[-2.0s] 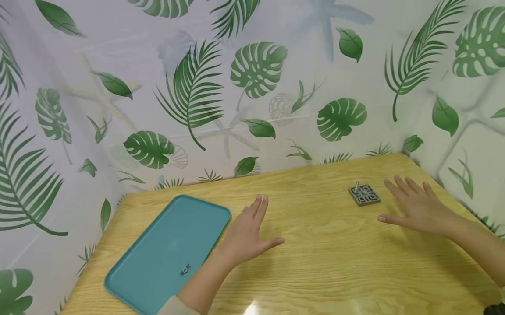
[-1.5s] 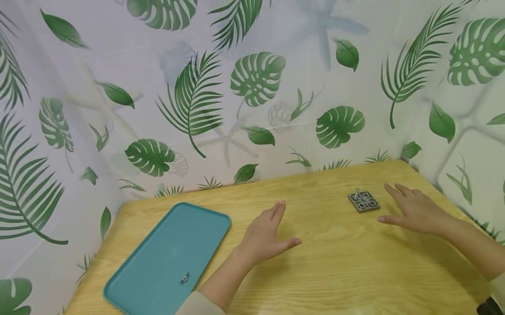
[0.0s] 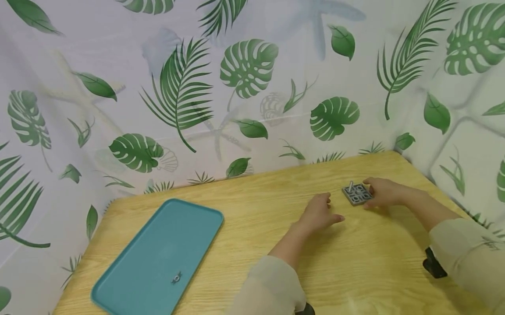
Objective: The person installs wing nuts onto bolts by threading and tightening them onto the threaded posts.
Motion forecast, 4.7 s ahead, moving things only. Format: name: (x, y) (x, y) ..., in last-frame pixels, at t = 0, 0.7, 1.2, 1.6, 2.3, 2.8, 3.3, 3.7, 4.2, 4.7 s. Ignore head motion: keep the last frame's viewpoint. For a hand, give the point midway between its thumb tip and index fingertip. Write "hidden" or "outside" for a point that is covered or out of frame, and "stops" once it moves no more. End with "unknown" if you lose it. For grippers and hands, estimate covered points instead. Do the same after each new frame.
square metal plate with bolt: (357, 194) (355, 199) (352, 206) (346, 211) (334, 219) (324, 226) (310, 236) (303, 245) (302, 253) (299, 258)
left hand: (338, 201) (344, 203) (346, 204) (340, 210) (329, 216) (318, 221) (305, 230) (299, 238) (298, 245) (295, 249)
right hand: (362, 191) (358, 196) (357, 202) (354, 208) (344, 216) (334, 223) (321, 232) (316, 239) (315, 246) (313, 250)

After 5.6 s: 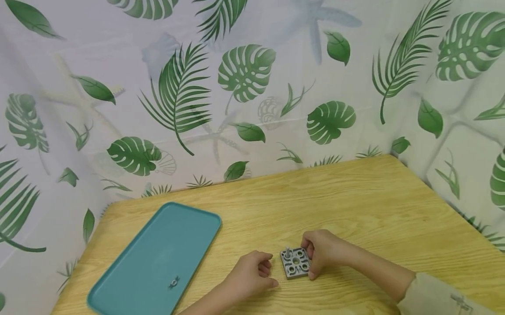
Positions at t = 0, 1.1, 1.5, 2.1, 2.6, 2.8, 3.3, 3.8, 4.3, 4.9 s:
metal wing nut: (174, 282) (174, 282) (174, 282) (174, 280) (175, 276) (181, 268) (216, 260) (249, 248) (276, 243) (283, 244)
left hand: (282, 261) (202, 273) (182, 277) (190, 272) (189, 268) (194, 261) (227, 255) (258, 246) (282, 241) (288, 241)

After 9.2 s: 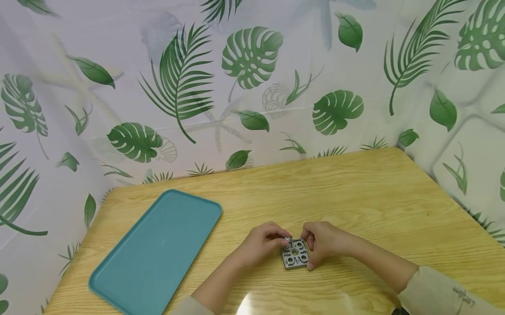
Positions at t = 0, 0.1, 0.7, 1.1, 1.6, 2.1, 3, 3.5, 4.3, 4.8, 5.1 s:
left hand: (294, 232) (294, 232) (292, 233) (293, 232) (289, 227) (292, 222) (293, 231) (293, 223) (289, 230) (290, 224) (292, 222)

